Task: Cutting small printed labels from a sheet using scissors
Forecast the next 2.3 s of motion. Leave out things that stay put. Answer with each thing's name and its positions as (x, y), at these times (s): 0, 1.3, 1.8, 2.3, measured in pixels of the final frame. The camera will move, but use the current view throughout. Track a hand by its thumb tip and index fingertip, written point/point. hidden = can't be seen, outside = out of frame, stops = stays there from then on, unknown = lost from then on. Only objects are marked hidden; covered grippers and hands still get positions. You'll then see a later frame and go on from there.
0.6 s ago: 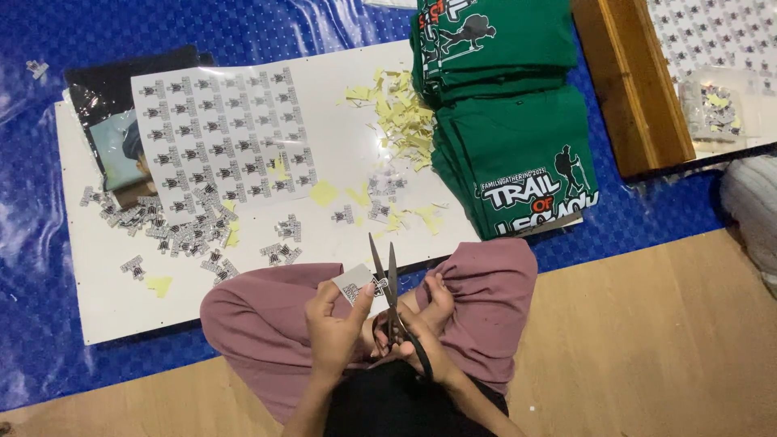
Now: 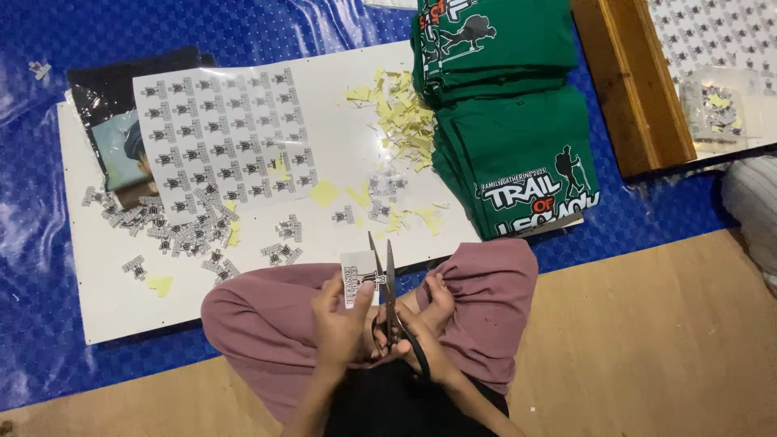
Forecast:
right hand: (404, 346)/(375, 324) (403, 340)/(391, 291) (402, 336)/(372, 294) (403, 342)/(372, 306)

